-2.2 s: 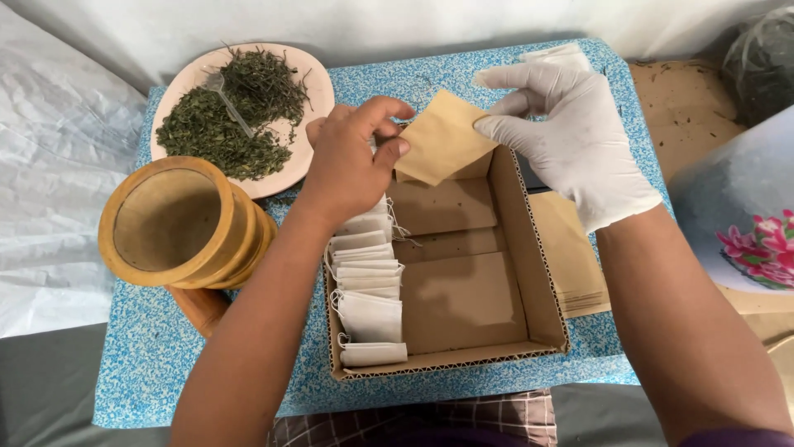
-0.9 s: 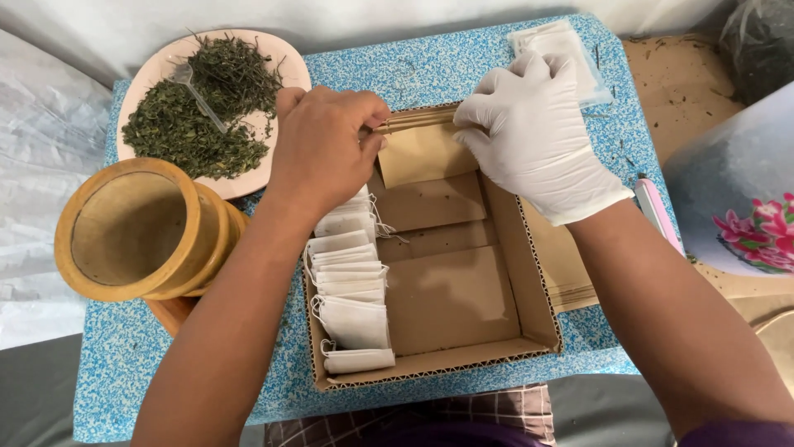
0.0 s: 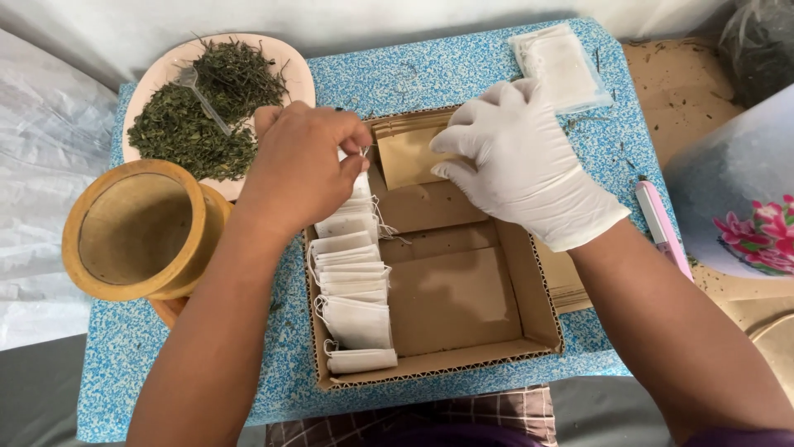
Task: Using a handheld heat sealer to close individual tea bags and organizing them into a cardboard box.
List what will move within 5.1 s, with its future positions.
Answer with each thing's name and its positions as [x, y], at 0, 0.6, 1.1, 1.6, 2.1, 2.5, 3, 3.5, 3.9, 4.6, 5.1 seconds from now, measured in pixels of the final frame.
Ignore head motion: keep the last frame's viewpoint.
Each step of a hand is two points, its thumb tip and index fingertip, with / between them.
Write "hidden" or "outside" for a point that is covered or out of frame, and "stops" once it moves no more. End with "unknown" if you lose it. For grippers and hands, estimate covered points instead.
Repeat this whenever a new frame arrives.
white tea bag: hidden hidden [354, 205] [346, 192] [402, 182] [438, 219] [435, 220] [426, 219] [427, 221] [436, 216] [436, 216]
left hand: [364, 158]/[366, 159] [333, 185]/[347, 194] [329, 201]/[325, 220] [277, 186]/[322, 192] [378, 153]/[386, 177] [396, 207]/[417, 204] [402, 204]/[414, 203] [397, 188]/[395, 191] [414, 203]/[409, 195] [428, 206]/[424, 142] [507, 224]/[486, 182]
right hand: [437, 169]/[441, 154] [383, 221]/[374, 215] [378, 210]/[368, 205] [372, 194]/[372, 190] [430, 171]/[426, 138] [470, 205]/[439, 200] [460, 186]/[446, 183] [457, 187]/[445, 187] [459, 200]/[448, 199] [454, 215]/[433, 161] [509, 208]/[496, 168]

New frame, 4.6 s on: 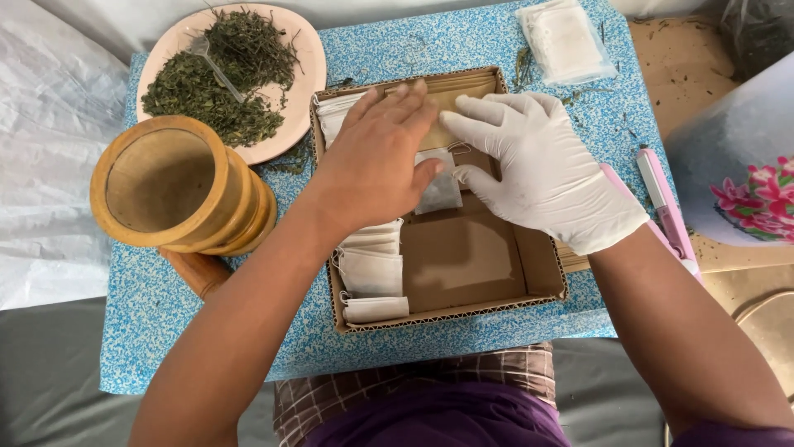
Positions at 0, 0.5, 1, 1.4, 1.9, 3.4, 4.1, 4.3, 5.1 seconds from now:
pink handheld heat sealer: [656, 209] [656, 209] [656, 209] [656, 209] [685, 198] [469, 119] [468, 125] [466, 126] [480, 89]
left hand: [439, 164]/[435, 103] [516, 172]/[495, 138] [540, 184]/[505, 165] [625, 202]/[596, 163] [724, 238]/[677, 182] [443, 165]/[434, 99] [438, 159]/[430, 102] [437, 158]/[430, 102] [425, 125]/[409, 98]
right hand: [464, 173]/[445, 120] [517, 163]/[506, 124] [522, 179]/[512, 148] [635, 173]/[649, 145] [657, 221]/[675, 191] [452, 145]/[450, 99] [453, 152]/[451, 96] [452, 155]/[448, 97] [466, 117]/[483, 60]

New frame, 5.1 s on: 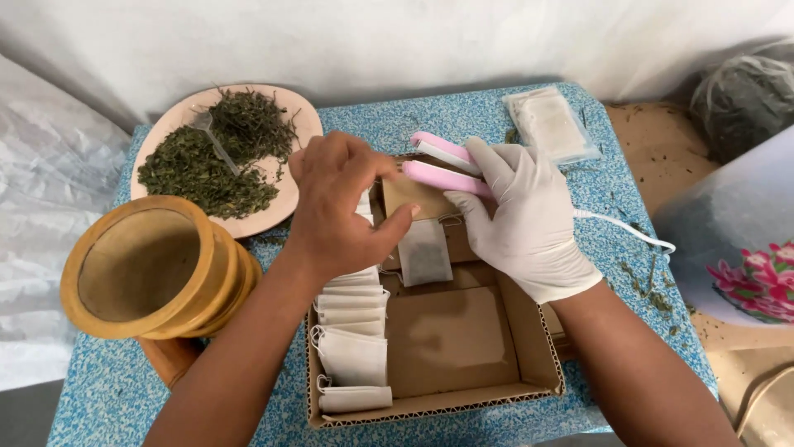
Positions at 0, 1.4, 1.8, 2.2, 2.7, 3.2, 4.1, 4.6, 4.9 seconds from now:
white tea bag: [424, 252] [426, 260] [412, 213] [415, 211] [418, 220] [419, 226] [419, 227] [419, 226] [416, 218]
pink handheld heat sealer: [465, 173] [467, 173] [457, 192] [454, 194] [451, 199] stops
left hand: [411, 206]/[395, 181] [395, 240]/[410, 247] [387, 211]/[381, 196] [378, 202]/[375, 187] [390, 200]/[372, 181] [398, 210]/[383, 177] [389, 216]/[386, 184] [397, 219]/[387, 185] [431, 227]/[413, 173]
right hand: [452, 196]/[467, 145] [457, 190]/[477, 140] [451, 208]/[455, 156] [448, 212]/[452, 163] [452, 213]/[453, 177] [448, 215]/[446, 176] [445, 218]/[445, 177] [447, 213]/[445, 176] [446, 207]/[445, 176]

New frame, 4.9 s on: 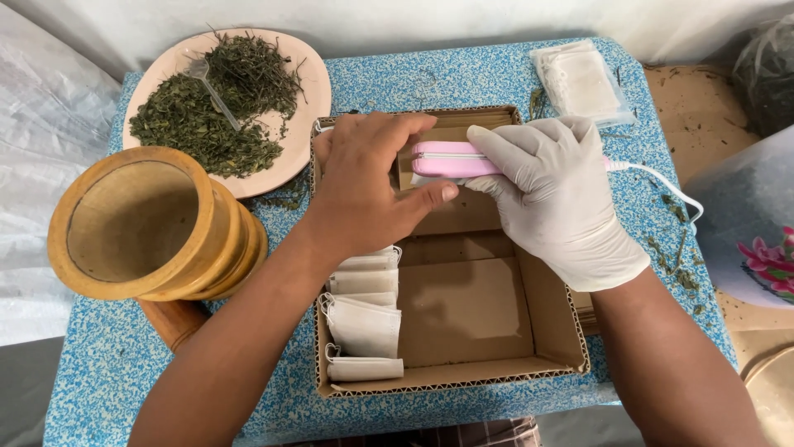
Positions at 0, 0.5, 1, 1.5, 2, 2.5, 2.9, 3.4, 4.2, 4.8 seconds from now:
white tea bag: [435, 181] [443, 186] [443, 188] [444, 187] [434, 194] [438, 192] [435, 187] [444, 187] [444, 186] [445, 226]
left hand: [456, 190]/[435, 130] [443, 181]/[426, 164] [440, 179]/[426, 155] [450, 186]/[435, 147] [420, 185]/[424, 141] [426, 190]/[422, 145] [456, 191]/[436, 154] [449, 193]/[431, 156] [447, 189]/[425, 151] [446, 192]/[423, 152]
right hand: [470, 171]/[471, 135] [460, 182]/[467, 134] [459, 180]/[468, 126] [457, 179]/[469, 134] [462, 181]/[467, 133] [464, 178]/[469, 137] [462, 177]/[468, 139] [459, 184]/[463, 134] [458, 179]/[459, 139] [455, 182]/[449, 133]

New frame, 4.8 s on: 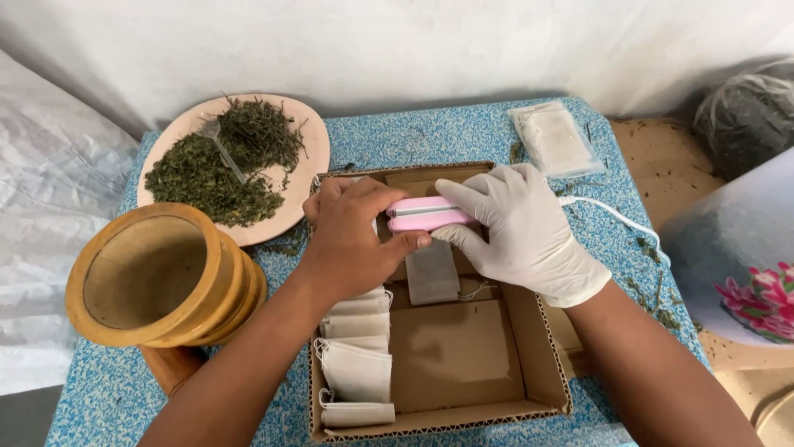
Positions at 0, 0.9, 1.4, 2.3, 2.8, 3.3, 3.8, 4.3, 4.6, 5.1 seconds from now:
white tea bag: [432, 272] [433, 265] [433, 263] [441, 260] [447, 268] [447, 269] [426, 229] [430, 223] [414, 222] [416, 219]
pink handheld heat sealer: [452, 212] [462, 190] [462, 191] [457, 194] [458, 197] [458, 195] [464, 185] [469, 183] [469, 191] [463, 194]
left hand: [432, 241]/[412, 204] [423, 321]/[419, 300] [415, 317]/[418, 294] [424, 311]/[412, 295] [431, 315]/[427, 295] [427, 302]/[415, 286] [406, 251]/[407, 237] [400, 235]/[411, 221] [400, 209]/[403, 207] [400, 202]/[402, 210]
right hand: [441, 230]/[434, 188] [444, 209]/[459, 171] [445, 211]/[460, 172] [440, 215]/[454, 176] [442, 217]/[456, 176] [442, 219]/[455, 179] [446, 209]/[460, 159] [461, 203]/[470, 154] [457, 208]/[463, 159] [451, 215]/[461, 158]

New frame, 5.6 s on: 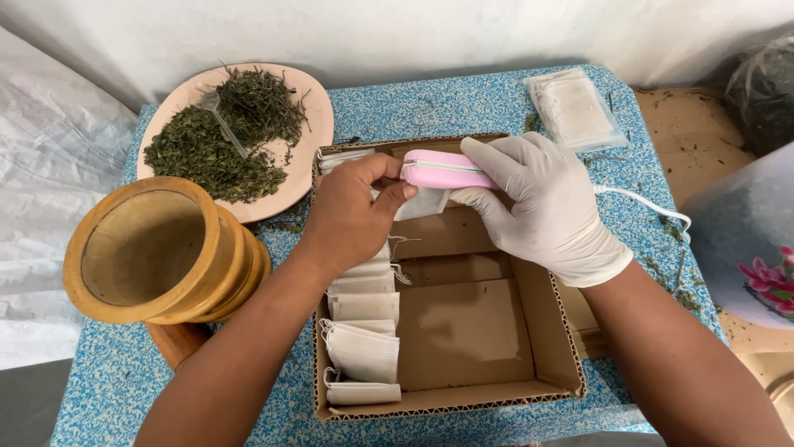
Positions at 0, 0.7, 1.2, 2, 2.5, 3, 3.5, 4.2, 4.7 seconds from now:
pink handheld heat sealer: [469, 173] [464, 175] [465, 177] [463, 187] stops
left hand: [412, 186]/[415, 182] [417, 190]/[417, 200] [419, 192]/[406, 208] [431, 200]/[423, 174] [426, 190]/[418, 176] [426, 193]/[416, 168] [420, 197]/[400, 199] [424, 196]/[409, 205] [429, 193]/[416, 194]
right hand: [458, 187]/[464, 144] [455, 194]/[460, 143] [453, 195]/[459, 148] [451, 200]/[452, 155] [454, 197]/[454, 149] [442, 198]/[438, 169] [445, 200]/[430, 168] [448, 215]/[438, 157] [446, 219]/[437, 153]

